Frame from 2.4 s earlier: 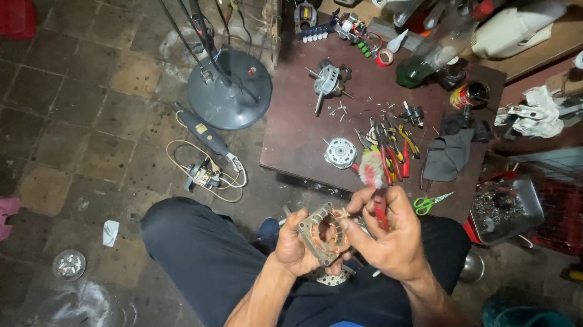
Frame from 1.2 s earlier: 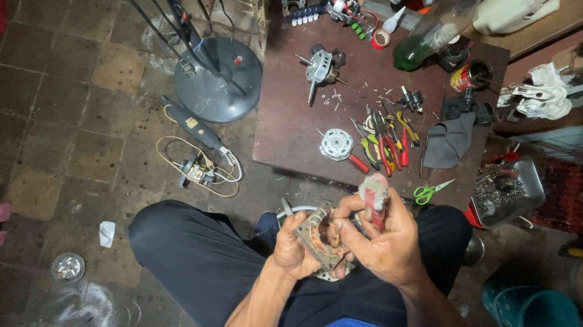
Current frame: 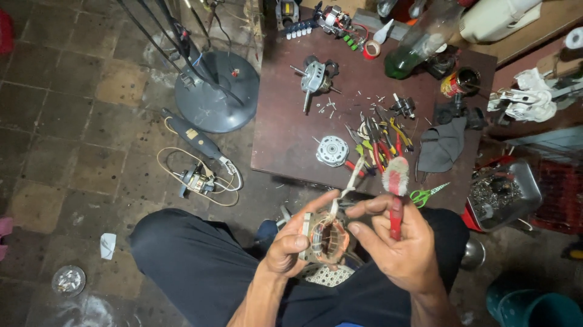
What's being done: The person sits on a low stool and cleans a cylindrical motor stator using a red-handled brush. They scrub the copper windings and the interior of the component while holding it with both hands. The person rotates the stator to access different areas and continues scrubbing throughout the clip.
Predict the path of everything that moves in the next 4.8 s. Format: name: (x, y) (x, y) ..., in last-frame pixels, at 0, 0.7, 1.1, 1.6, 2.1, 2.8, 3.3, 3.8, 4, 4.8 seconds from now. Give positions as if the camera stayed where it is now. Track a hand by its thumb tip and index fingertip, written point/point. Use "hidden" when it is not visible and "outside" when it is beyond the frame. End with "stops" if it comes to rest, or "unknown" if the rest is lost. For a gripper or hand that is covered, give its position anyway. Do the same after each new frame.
copper-wound motor stator: (325, 239) (327, 244) (327, 244) (326, 244) (325, 240) (326, 246) (326, 242) (311, 227) (307, 222) (314, 212)
red-handled brush: (396, 198) (356, 229) (356, 229) (380, 212) (356, 214) (351, 225) (361, 226) (377, 198) (370, 211) (363, 212)
left hand: (308, 240)/(338, 191) (314, 246)/(340, 197) (314, 246)/(343, 199) (303, 237)/(357, 204) (304, 230)/(341, 216) (312, 240)/(349, 202) (313, 249)/(335, 193) (287, 227)/(322, 180) (281, 218)/(321, 180) (299, 212)/(314, 176)
right hand: (357, 227)/(366, 211) (341, 237)/(354, 208) (342, 240)/(352, 218) (345, 231)/(350, 224) (339, 231)/(357, 204) (335, 235)/(349, 213) (346, 234)/(358, 213) (397, 221)/(373, 205) (397, 230)/(391, 209) (380, 219)/(382, 207)

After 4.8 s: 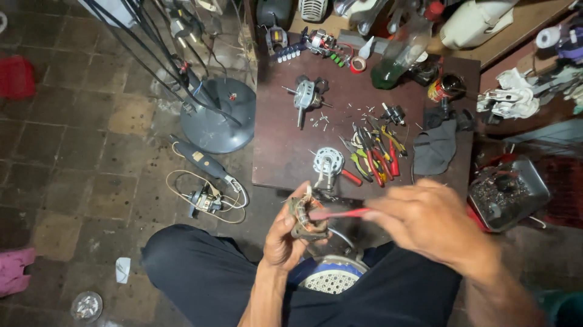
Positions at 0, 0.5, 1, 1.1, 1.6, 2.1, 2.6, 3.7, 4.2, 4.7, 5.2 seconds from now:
copper-wound motor stator: (308, 218) (312, 217) (311, 216) (310, 215) (302, 214) (294, 205) (306, 214) (292, 198) (305, 216) (312, 217) (302, 212)
red-handled brush: (351, 213) (351, 215) (351, 207) (368, 191) (370, 191) (369, 201) (358, 207) (385, 201) (375, 211) (375, 197) (386, 187)
left hand: (293, 218)/(307, 185) (310, 236)/(296, 183) (318, 239)/(292, 188) (315, 238)/(287, 191) (314, 233)/(285, 198) (308, 226)/(269, 194) (314, 230)/(294, 209) (308, 218)/(269, 195) (322, 231)/(288, 217) (323, 231)/(301, 216) (318, 229)/(283, 207)
right hand: (367, 219)/(368, 208) (359, 220)/(369, 217) (361, 216)/(368, 209) (384, 195)/(388, 194) (391, 199)/(394, 193) (388, 210)/(381, 203) (369, 206)/(386, 220) (396, 205)/(397, 219) (391, 215)/(385, 215) (385, 201)/(386, 197) (399, 194)/(395, 189)

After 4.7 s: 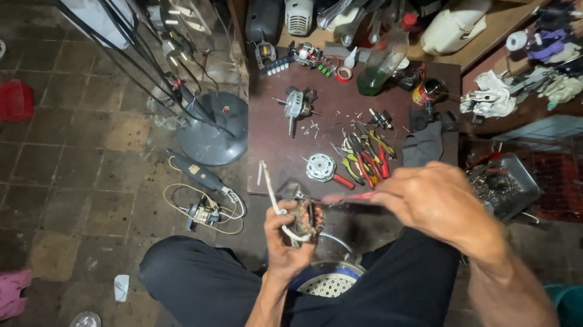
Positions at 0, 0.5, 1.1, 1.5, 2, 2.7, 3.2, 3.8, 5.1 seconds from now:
copper-wound motor stator: (302, 220) (294, 216) (283, 209) (287, 212) (282, 210) (287, 216) (274, 214) (275, 218) (277, 213)
red-handled brush: (361, 197) (372, 187) (348, 220) (359, 207) (349, 212) (330, 207) (329, 189) (321, 198) (326, 216)
left hand: (314, 233)/(291, 219) (310, 231)/(274, 211) (300, 223)/(262, 205) (299, 227)/(266, 206) (291, 227)/(266, 202) (278, 230)/(282, 201) (250, 218)/(274, 201) (251, 216)/(286, 205) (292, 228)/(259, 208)
right hand: (370, 201)/(372, 197) (384, 193)/(381, 189) (359, 226)/(352, 219) (372, 217)/(367, 207) (365, 221)/(360, 208) (348, 199)/(342, 200) (348, 188)/(339, 184) (331, 196)/(325, 193) (343, 223)/(339, 209)

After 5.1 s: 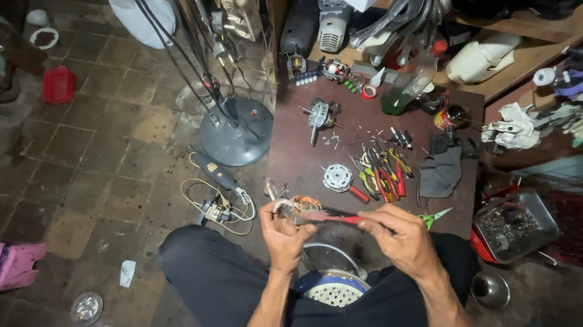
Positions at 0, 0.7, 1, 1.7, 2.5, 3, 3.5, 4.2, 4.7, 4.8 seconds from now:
copper-wound motor stator: (299, 211) (298, 215) (307, 216) (310, 223) (312, 231) (305, 229) (310, 228) (310, 231) (318, 235) (317, 234)
red-handled brush: (346, 219) (354, 218) (368, 217) (334, 207) (360, 201) (350, 210) (347, 201) (356, 202) (340, 214) (340, 215)
left hand: (312, 226)/(281, 205) (322, 223)/(275, 198) (322, 230)/(272, 191) (315, 242)/(301, 202) (313, 254)/(311, 210) (308, 248)/(306, 213) (309, 249)/(302, 213) (299, 248)/(308, 209) (306, 252)/(317, 215) (303, 252)/(318, 215)
right hand: (362, 227)/(360, 215) (375, 229)/(375, 219) (389, 222)/(387, 218) (331, 220)/(330, 219) (375, 197)/(364, 209) (365, 203)/(364, 216) (363, 195)/(358, 199) (372, 196)/(369, 199) (354, 209)/(354, 211) (355, 207)/(355, 211)

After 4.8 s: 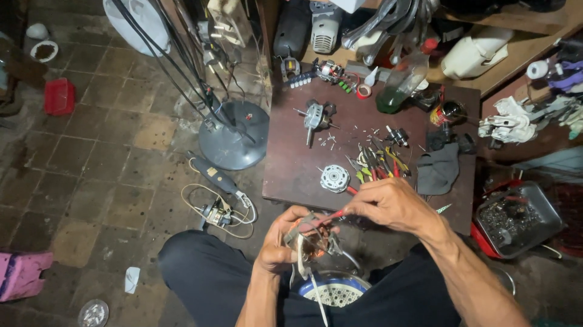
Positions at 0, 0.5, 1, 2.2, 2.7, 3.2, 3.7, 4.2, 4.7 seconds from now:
copper-wound motor stator: (310, 236) (309, 234) (296, 228) (299, 228) (298, 225) (306, 225) (307, 221) (311, 221) (311, 218)
red-handled brush: (333, 216) (334, 212) (336, 207) (356, 197) (360, 202) (345, 209) (341, 226) (367, 194) (372, 202)
left hand: (296, 255)/(310, 218) (300, 252)/(309, 214) (284, 247)/(292, 210) (294, 260)/(302, 206) (284, 253)/(299, 201) (295, 250)/(309, 201) (314, 249)/(299, 199) (318, 247)/(303, 197) (325, 236)/(297, 194)
right hand: (347, 208)/(348, 212) (348, 206)/(350, 210) (352, 207)/(355, 215) (365, 215)/(352, 208) (372, 211)/(360, 201) (356, 215)/(349, 205) (356, 229)/(349, 227) (385, 199)/(378, 195) (388, 209)/(385, 206)

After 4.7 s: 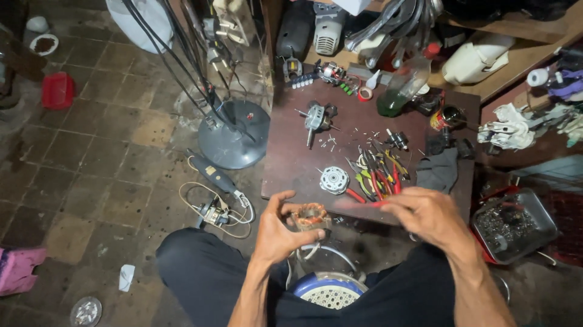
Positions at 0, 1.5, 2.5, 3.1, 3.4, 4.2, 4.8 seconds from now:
copper-wound motor stator: (311, 219) (302, 209) (310, 207) (292, 200) (302, 202) (329, 229) (321, 226)
red-handled brush: (372, 204) (357, 198) (352, 218) (359, 209) (326, 212) (355, 213) (352, 200)
left hand: (324, 237)/(297, 195) (311, 230)/(284, 195) (316, 235)/(285, 187) (315, 215)/(268, 190) (328, 219)/(281, 192) (332, 243)/(312, 187) (325, 259)/(298, 188)
right hand: (388, 212)/(385, 209) (363, 204)/(355, 214) (368, 220)/(362, 216) (370, 224)/(368, 212) (334, 224)/(344, 216) (372, 212)/(371, 212) (369, 199)/(365, 204)

